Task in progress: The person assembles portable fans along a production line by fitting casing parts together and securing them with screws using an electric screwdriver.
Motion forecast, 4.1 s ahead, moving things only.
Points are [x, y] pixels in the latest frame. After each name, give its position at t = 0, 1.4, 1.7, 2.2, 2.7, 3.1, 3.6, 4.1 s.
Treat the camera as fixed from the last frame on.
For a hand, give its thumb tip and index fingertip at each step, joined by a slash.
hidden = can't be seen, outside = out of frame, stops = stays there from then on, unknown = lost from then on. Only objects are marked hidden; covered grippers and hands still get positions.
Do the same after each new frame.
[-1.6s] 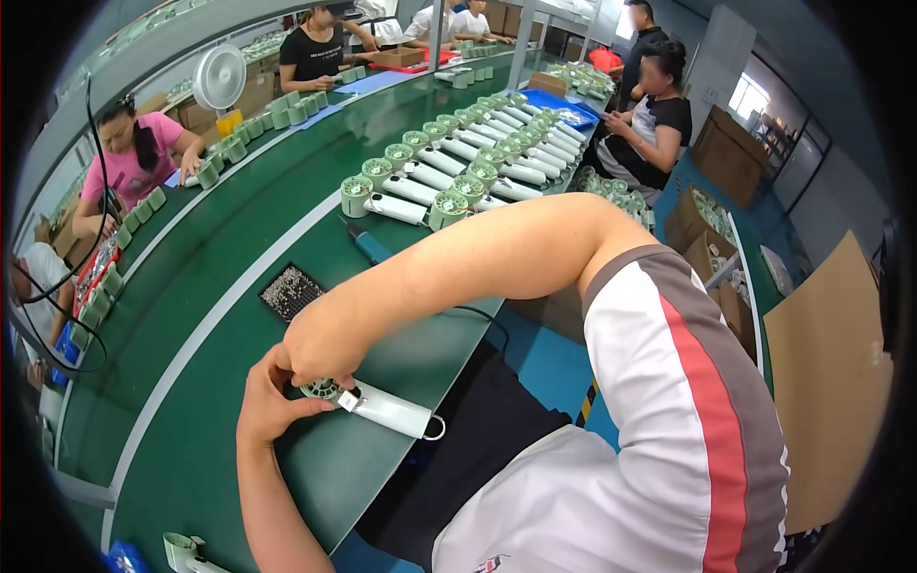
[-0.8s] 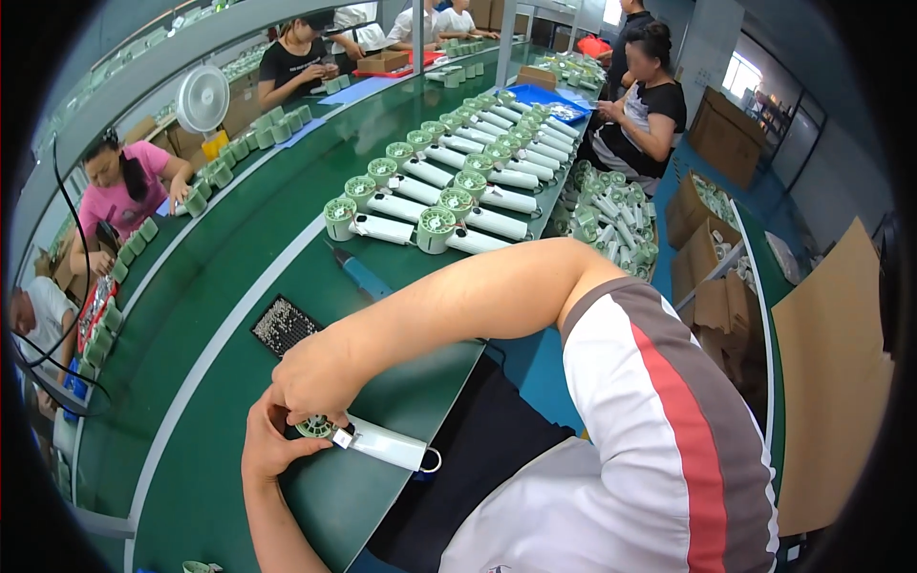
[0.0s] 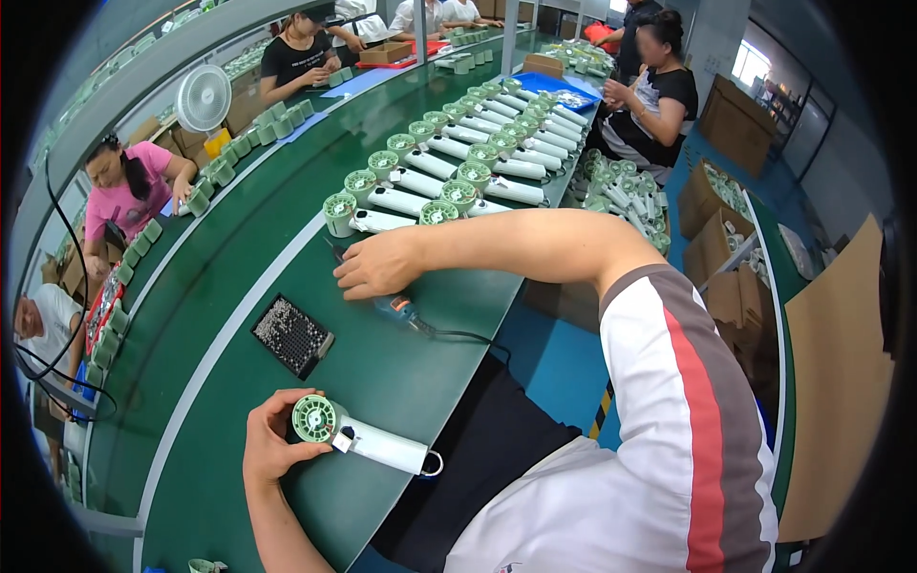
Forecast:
teal electric screwdriver: [381, 294] [291, 245] [290, 255] [287, 260] [273, 269] [279, 258] [252, 354] [247, 370]
right hand: [366, 290]/[346, 291] [256, 241]/[262, 256] [253, 241]/[259, 259] [251, 250]/[262, 272] [239, 272]/[256, 291] [240, 249]/[251, 269] [218, 361]/[213, 367] [226, 400]/[222, 394]

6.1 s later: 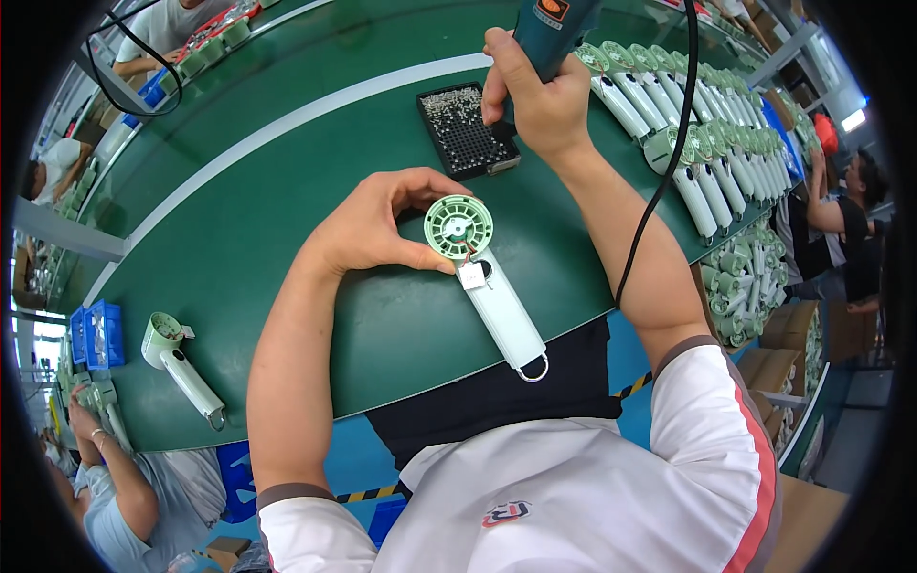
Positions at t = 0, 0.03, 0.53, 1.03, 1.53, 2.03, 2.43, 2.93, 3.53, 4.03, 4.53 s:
teal electric screwdriver: [539, 50] [538, 49] [614, 64] [566, 77] [477, 93] [475, 80] [571, 53] [551, 58] [540, 63] [532, 49] [567, 45]
right hand: [490, 38]/[487, 56] [490, 38]/[487, 55] [598, 8]/[542, 18] [525, 45]/[470, 53] [397, 104]/[408, 118] [408, 104]/[407, 109] [545, 20]/[522, 33] [513, 20]/[499, 46] [491, 49]/[485, 62] [485, 35]/[484, 58] [534, 7]/[511, 29]

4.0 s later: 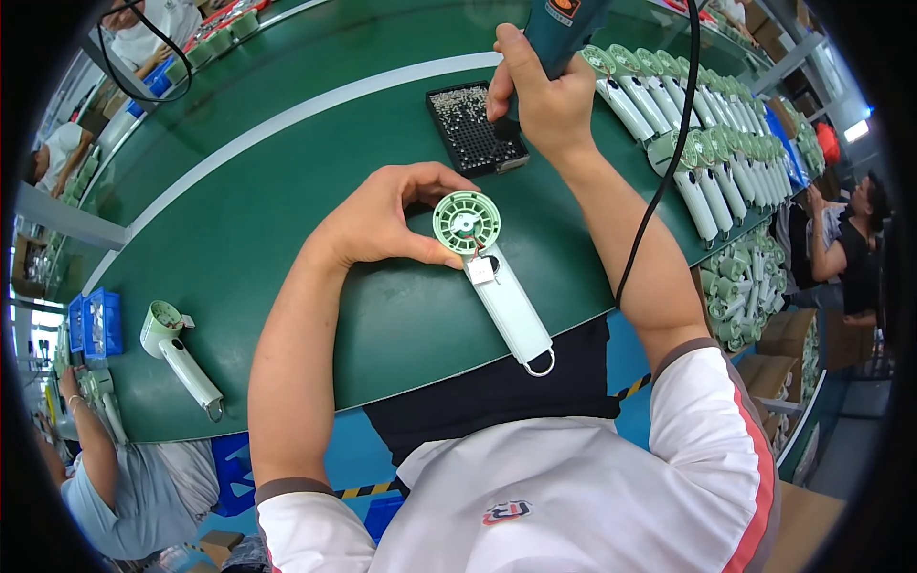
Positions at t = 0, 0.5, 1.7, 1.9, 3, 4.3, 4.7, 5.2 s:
green and white handheld fan: [491, 276] [492, 277] [491, 277] [495, 277] [489, 268] [415, 179] [598, 101] [588, 98]
teal electric screwdriver: [545, 50] [579, 48] [598, 90] [584, 93] [679, 81] [369, 246] stops
left hand: [459, 265]/[477, 195] [456, 267]/[474, 196] [458, 267]/[477, 197] [460, 268]/[481, 195] [444, 247]/[462, 184] [384, 176]/[364, 124] [359, 145]/[348, 113] [139, 313]/[140, 336]
right hand: [499, 34]/[496, 58] [549, 10]/[525, 30] [572, 51]/[510, 68] [514, 77]/[517, 119] [730, 73]/[603, 3] [447, 216]/[444, 138] [571, 118]/[598, 92] [572, 112]/[584, 93]

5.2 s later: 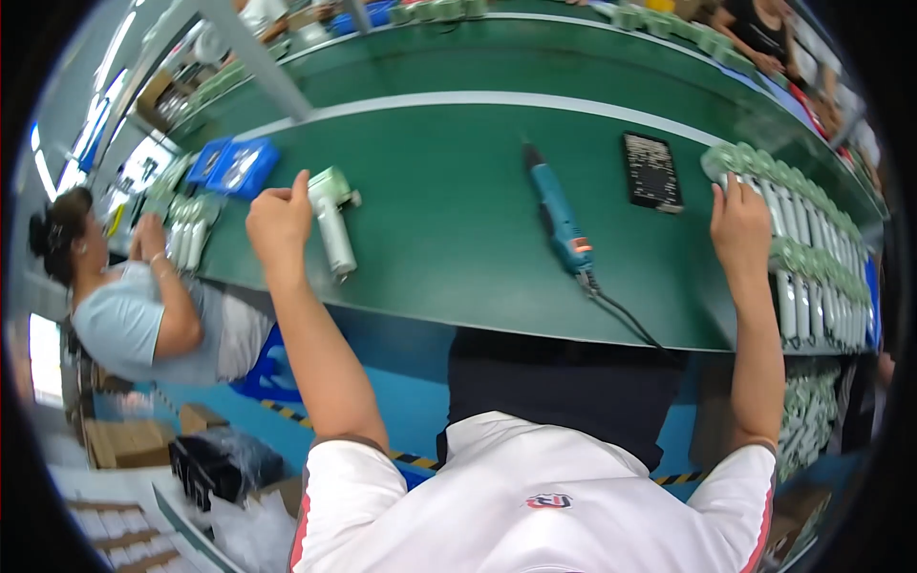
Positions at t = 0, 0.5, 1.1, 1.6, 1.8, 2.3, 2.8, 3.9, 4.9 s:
green and white handheld fan: [731, 180] [744, 197] stops
green and white handheld fan: [331, 218] [366, 201] [519, 195] [499, 255] [511, 248] [550, 212] [495, 192] [597, 155] [599, 166]
teal electric screwdriver: [556, 212] [556, 212] [556, 212] [556, 212] [556, 212] [556, 212] [556, 212] [749, 130] [718, 142]
left hand: [308, 173]/[290, 194] [370, 183]/[364, 198] [515, 250]/[530, 199] [518, 318]/[538, 260] [534, 313]/[544, 264] [573, 235]/[567, 237] [518, 209]/[510, 215] [598, 168]/[592, 185] [606, 180]/[593, 198]
right hand: [716, 189]/[729, 177] [511, 266]/[521, 232] [542, 289]/[563, 241] [531, 323]/[553, 285] [530, 327]/[552, 303] [582, 254]/[542, 276] [589, 206]/[557, 183] [740, 97]/[718, 102] [709, 106]/[691, 120]

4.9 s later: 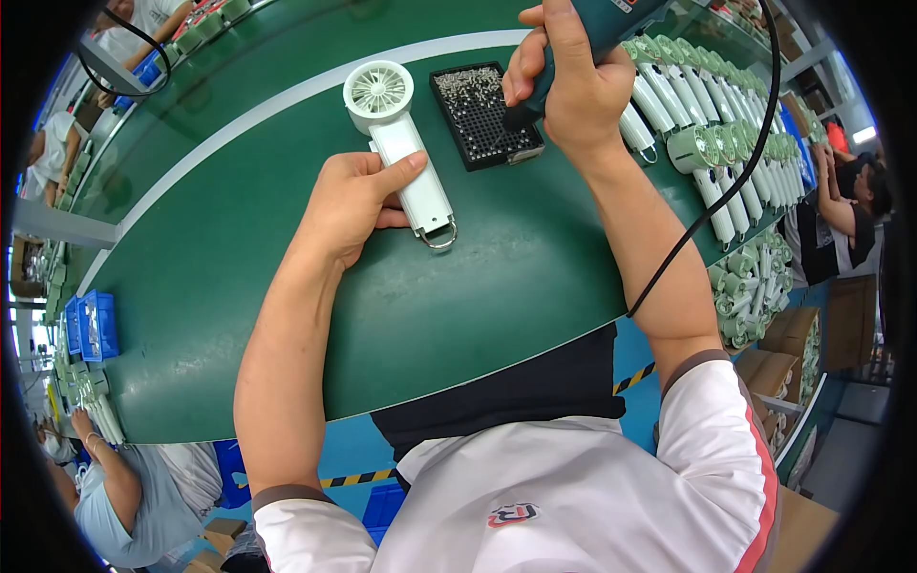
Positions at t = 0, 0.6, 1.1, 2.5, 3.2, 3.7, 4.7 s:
green and white handheld fan: [401, 148] [400, 146] [400, 146] [400, 141] [387, 126] [353, 213] [444, 257]
teal electric screwdriver: [579, 47] [556, 43] [597, 43] [529, 134] [616, 208] [597, 182] [627, 208]
left hand: [424, 153]/[420, 176] [424, 151]/[421, 174] [425, 151]/[422, 174] [424, 155]/[415, 180] [398, 165]/[358, 167] [377, 248]/[331, 240] [485, 290]/[440, 288]
right hand: outside/[524, 24] [507, 8]/[497, 37] outside/[530, 11] [408, 185]/[423, 183] [589, 216]/[595, 152] [600, 196]/[578, 161] [573, 149]/[525, 112]

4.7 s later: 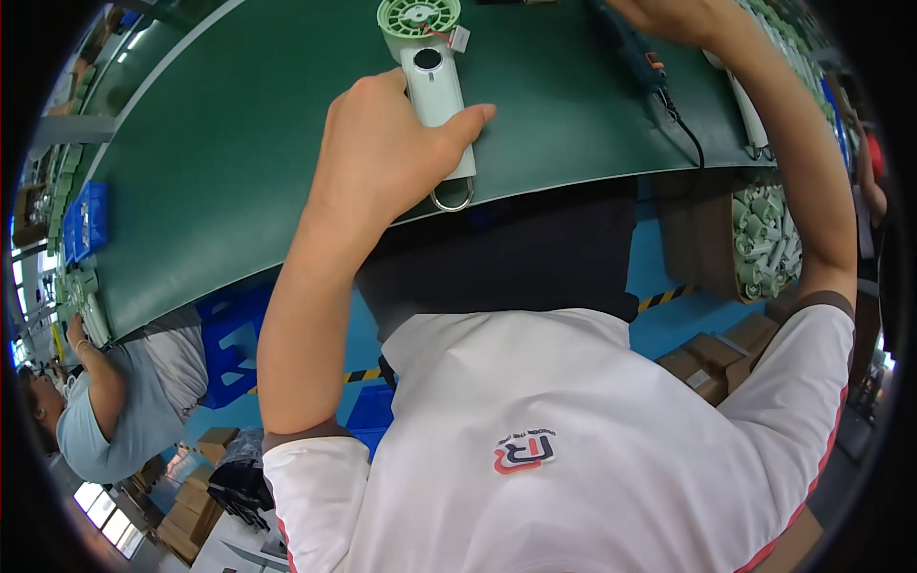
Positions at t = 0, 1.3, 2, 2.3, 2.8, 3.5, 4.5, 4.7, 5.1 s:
green and white handheld fan: [433, 83] [444, 105] [435, 110] [435, 114] [430, 114] [447, 107] [453, 102] [452, 101] [463, 100]
teal electric screwdriver: [635, 52] [617, 55] [617, 55] [614, 29] [642, 4] hidden outside outside outside
left hand: [476, 116]/[428, 120] [409, 74]/outside [402, 92]/outside [404, 96]/[436, 20] [402, 92]/[424, 18] [427, 96]/[454, 16] [427, 92]/[457, 9] [428, 93]/outside [437, 89]/outside
right hand: outside [491, 51]/[392, 28] [485, 26]/[434, 11] [592, 31]/[560, 8] outside unknown

